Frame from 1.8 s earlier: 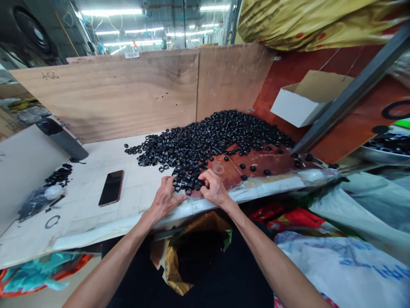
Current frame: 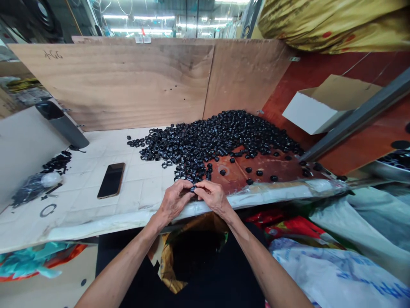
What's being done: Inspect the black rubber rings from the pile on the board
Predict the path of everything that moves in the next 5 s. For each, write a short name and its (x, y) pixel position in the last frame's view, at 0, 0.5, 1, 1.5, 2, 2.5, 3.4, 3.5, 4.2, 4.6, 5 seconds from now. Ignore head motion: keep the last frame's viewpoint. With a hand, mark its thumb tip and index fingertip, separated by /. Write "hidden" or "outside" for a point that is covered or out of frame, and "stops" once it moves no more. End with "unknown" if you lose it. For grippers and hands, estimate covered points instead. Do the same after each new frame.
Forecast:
black rubber ring: (193, 189) (191, 188) (191, 188) (192, 188) (196, 198) (194, 213) hidden hidden hidden hidden hidden
left hand: (192, 193)/(193, 189) (192, 192)/(192, 188) (192, 192)/(193, 188) (192, 191)/(192, 188) (195, 203)/(196, 197) (194, 218)/(197, 211) (193, 237)/(203, 232) (192, 238)/(201, 234) (195, 240)/(199, 231) (195, 185)/(198, 184) (189, 188)/(192, 185)
right hand: (195, 189)/(193, 189) (194, 189)/(196, 198) (195, 187)/(196, 194) (195, 190)/(197, 195) (199, 199)/(196, 197) (199, 209)/(198, 215) (197, 223)/(200, 232) (196, 222)/(198, 233) (202, 225)/(202, 230) (206, 181)/(204, 180) (207, 186)/(206, 186)

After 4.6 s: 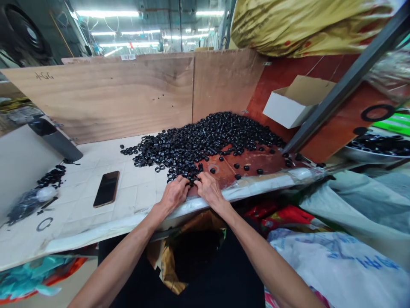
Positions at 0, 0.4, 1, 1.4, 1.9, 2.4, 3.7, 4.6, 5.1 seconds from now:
black rubber ring: hidden hidden hidden (185, 191) (186, 186) (187, 186) (185, 188) (186, 188) (188, 212)
left hand: (188, 186)/(190, 185) (182, 189)/(185, 185) (182, 189)/(188, 187) (187, 196)/(190, 187) (186, 184)/(183, 182) (187, 189)/(185, 183) (188, 193)/(186, 187) (188, 192)/(185, 187) (187, 218)/(191, 212)
right hand: (198, 181)/(196, 181) (199, 185)/(198, 185) (195, 188)/(193, 186) (196, 187)/(194, 185) (190, 188)/(190, 183) (189, 189)/(190, 184) (189, 189)/(189, 181) (189, 190)/(187, 189) (192, 210)/(194, 215)

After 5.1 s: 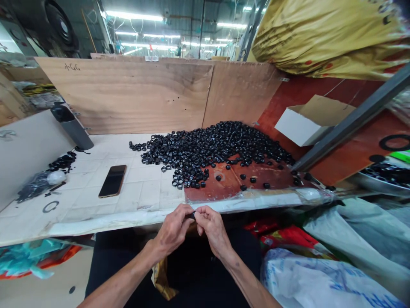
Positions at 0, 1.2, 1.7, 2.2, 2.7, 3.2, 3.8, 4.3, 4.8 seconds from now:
black rubber ring: hidden (198, 186) (189, 185) (188, 189) (188, 188) (189, 190) (191, 210) hidden hidden
left hand: (190, 221)/(195, 216) (184, 190)/(187, 183) (189, 189)/(187, 183) (189, 192)/(189, 188) (191, 192)/(190, 188) (191, 196)/(190, 191) (191, 216)/(192, 211) (184, 192)/(190, 187) (188, 188)/(186, 181)
right hand: (196, 213)/(196, 219) (195, 188)/(197, 184) (192, 186)/(191, 183) (192, 185)/(190, 194) (192, 187)/(192, 195) (194, 192)/(191, 192) (194, 214)/(193, 214) (195, 194)/(192, 192) (196, 187)/(195, 180)

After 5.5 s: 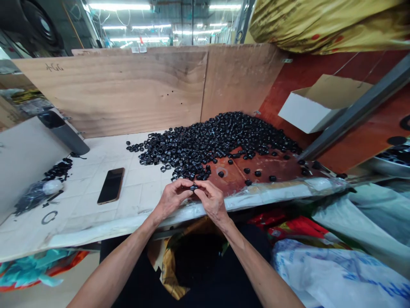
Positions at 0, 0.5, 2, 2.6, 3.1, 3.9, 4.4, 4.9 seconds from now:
black rubber ring: (193, 188) (194, 189) (195, 207) hidden hidden hidden hidden hidden
black rubber ring: hidden hidden hidden hidden (194, 184) (197, 185) (195, 184) (195, 205)
left hand: (193, 192)/(192, 187) (193, 193)/(193, 189) (192, 215)/(196, 211) (189, 190)/(198, 185) (193, 189)/(192, 181) (197, 190)/(196, 184) (195, 189)/(194, 183) (192, 212)/(195, 209)
right hand: (198, 189)/(194, 184) (197, 187)/(195, 184) (197, 206)/(196, 212) (199, 187)/(194, 183) (199, 187)/(196, 183) (199, 187)/(197, 185) (199, 188)/(197, 185) (198, 203)/(199, 206)

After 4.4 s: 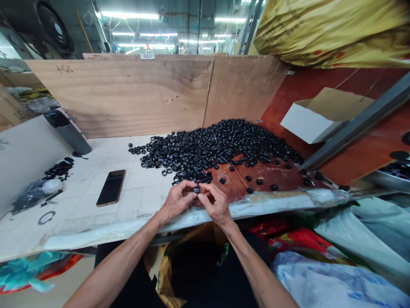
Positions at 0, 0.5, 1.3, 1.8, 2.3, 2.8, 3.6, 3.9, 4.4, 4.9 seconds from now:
black rubber ring: (197, 190) (196, 211) hidden hidden hidden hidden hidden hidden hidden hidden
black rubber ring: hidden hidden (199, 188) (184, 189) stops
left hand: (197, 195)/(196, 188) (193, 218)/(197, 216) (183, 194)/(184, 185) (185, 195)/(185, 186) stops
right hand: (201, 194)/(199, 191) (199, 210)/(200, 212) (199, 189)/(196, 186) (190, 190)/(186, 186) (188, 188)/(189, 192) (190, 190)/(187, 189) (192, 186)/(192, 196) (190, 190)/(189, 188) (190, 188)/(190, 196) (189, 190)/(188, 192)

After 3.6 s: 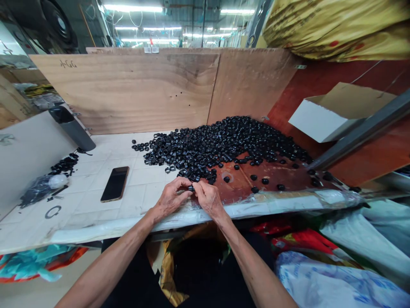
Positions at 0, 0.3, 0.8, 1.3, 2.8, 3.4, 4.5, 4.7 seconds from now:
black rubber ring: (191, 188) (190, 186) (190, 187) (189, 186) (201, 235) hidden hidden hidden
left hand: (190, 193)/(190, 186) (191, 191)/(190, 185) (191, 191)/(190, 185) (191, 192)/(190, 186) (196, 240)/(204, 234) (194, 255)/(204, 252) (191, 188)/(191, 179) (192, 187)/(193, 181)
right hand: (195, 184)/(195, 194) (194, 188)/(192, 186) (194, 187)/(193, 195) (193, 189)/(191, 190) (204, 226)/(205, 240) (200, 243)/(205, 256) (195, 185)/(193, 181) (196, 185)/(195, 181)

